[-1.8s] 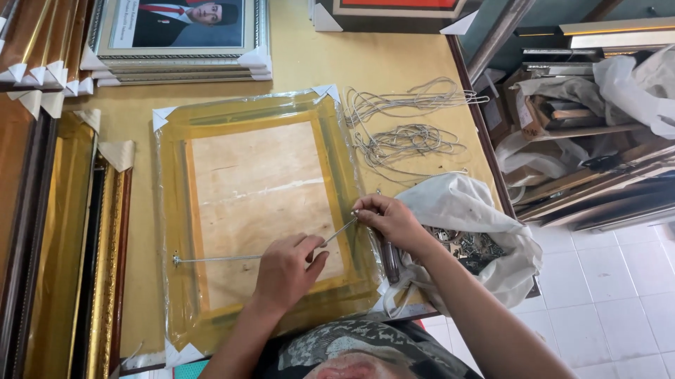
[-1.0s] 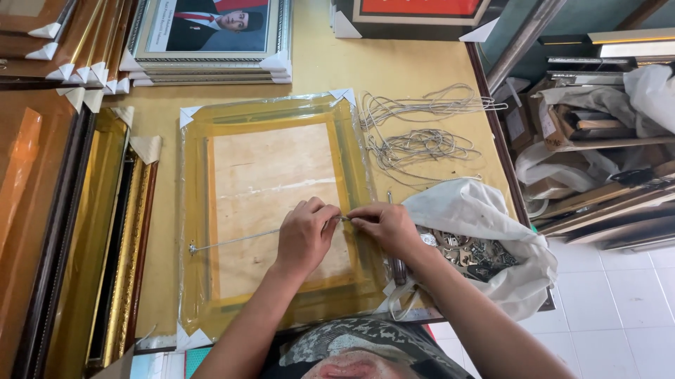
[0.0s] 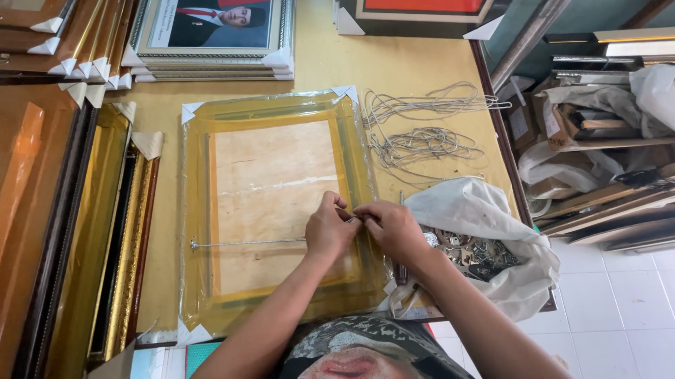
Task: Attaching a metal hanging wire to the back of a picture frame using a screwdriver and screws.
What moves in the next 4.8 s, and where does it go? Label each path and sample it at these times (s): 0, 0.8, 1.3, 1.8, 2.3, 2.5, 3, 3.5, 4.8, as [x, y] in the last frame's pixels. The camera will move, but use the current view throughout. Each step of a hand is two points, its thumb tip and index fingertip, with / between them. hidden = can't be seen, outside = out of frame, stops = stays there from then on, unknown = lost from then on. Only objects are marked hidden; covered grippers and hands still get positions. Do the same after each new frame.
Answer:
left hand: [356, 221]/[344, 211] [360, 218]/[347, 204] [362, 222]/[361, 219] [371, 233]/[358, 239] [369, 232]/[353, 242] [354, 214]/[354, 221] [364, 223]/[358, 226] [361, 216]/[360, 214] [348, 215]/[351, 213]
right hand: [366, 219]/[354, 209] [366, 222]/[370, 189] [370, 218]/[378, 208] [379, 206]/[385, 197] [373, 199]/[376, 192] [384, 210]/[381, 210] [373, 225]/[375, 230] [379, 208]/[368, 198] [365, 216]/[364, 196]

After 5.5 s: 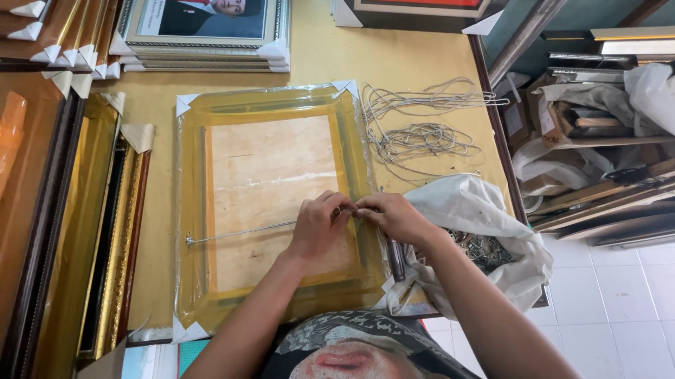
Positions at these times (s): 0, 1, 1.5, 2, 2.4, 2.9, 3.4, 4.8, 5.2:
left hand: [351, 211]/[352, 208] [353, 209]/[350, 217] [359, 211]/[355, 213] [358, 210]/[358, 213] [360, 210]/[355, 202] [358, 215]/[353, 222] [359, 215]/[354, 226] [363, 216]/[356, 219] [365, 217]/[357, 219]
right hand: [359, 211]/[351, 212] [363, 215]/[350, 209] [363, 214]/[355, 201] [363, 212]/[354, 200] [375, 213]/[362, 190] [369, 212]/[364, 197] [365, 216]/[364, 205] [369, 217]/[378, 213] [366, 216]/[375, 224]

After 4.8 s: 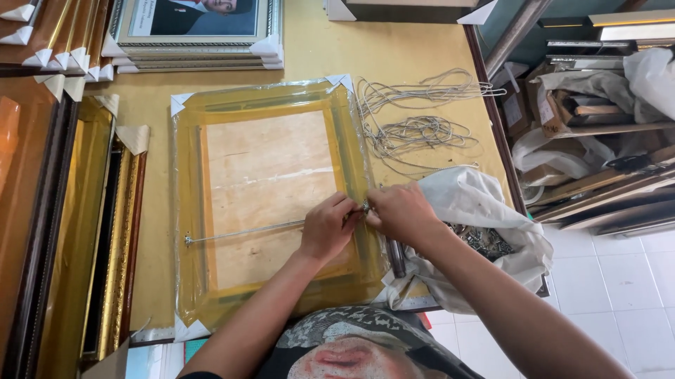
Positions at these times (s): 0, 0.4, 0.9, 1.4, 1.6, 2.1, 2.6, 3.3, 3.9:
framed pink flower painting: [273, 201] [273, 201] [273, 201] [273, 201] [273, 201] [273, 201] [262, 206] [255, 210] [251, 210]
metal hanging wire: [276, 225] [277, 225] [275, 227] [280, 241] [282, 237] [285, 238] stops
left hand: [361, 211]/[354, 214] [363, 211]/[355, 214] [362, 219]/[350, 229] [349, 258]/[344, 235] [353, 257]/[345, 232] [348, 250]/[342, 237] [223, 270]/[201, 250] [178, 241]/[169, 250] [161, 244]/[166, 248]
right hand: [367, 212]/[377, 207] [364, 211]/[374, 218] [364, 198]/[371, 208] [366, 218]/[362, 205] [363, 215]/[359, 198] [361, 214]/[360, 207] [352, 234]/[358, 205] [332, 234]/[350, 209] [349, 228]/[361, 207]

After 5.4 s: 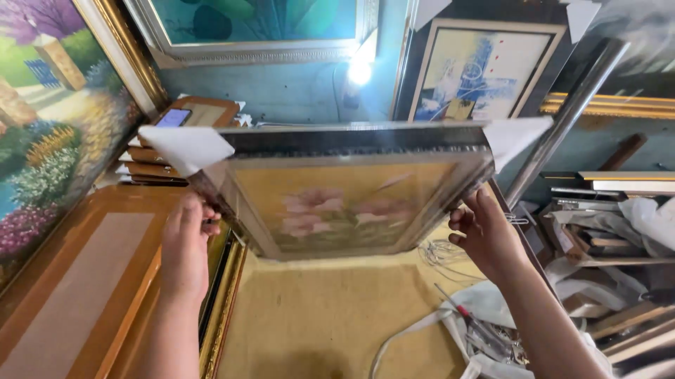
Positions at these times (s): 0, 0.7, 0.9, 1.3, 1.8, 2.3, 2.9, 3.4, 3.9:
framed pink flower painting: [340, 200] [348, 207] [365, 196] [485, 129] [537, 92] [503, 78] [482, 87] [482, 87] [477, 94]
left hand: [191, 200]/[211, 200] [229, 220]/[233, 211] [246, 204]/[247, 194] [380, 103]/[351, 113] [450, 61]/[424, 76] [435, 60]/[411, 64] [431, 74]/[406, 68] [425, 83]/[407, 70] [410, 155]/[387, 142]
right hand: [480, 186]/[452, 189] [467, 196]/[451, 211] [483, 186]/[466, 199] [622, 126]/[590, 150] [611, 114]/[633, 105] [575, 69]/[589, 69] [542, 92]/[549, 89] [542, 95]/[546, 90] [521, 153]/[532, 159]

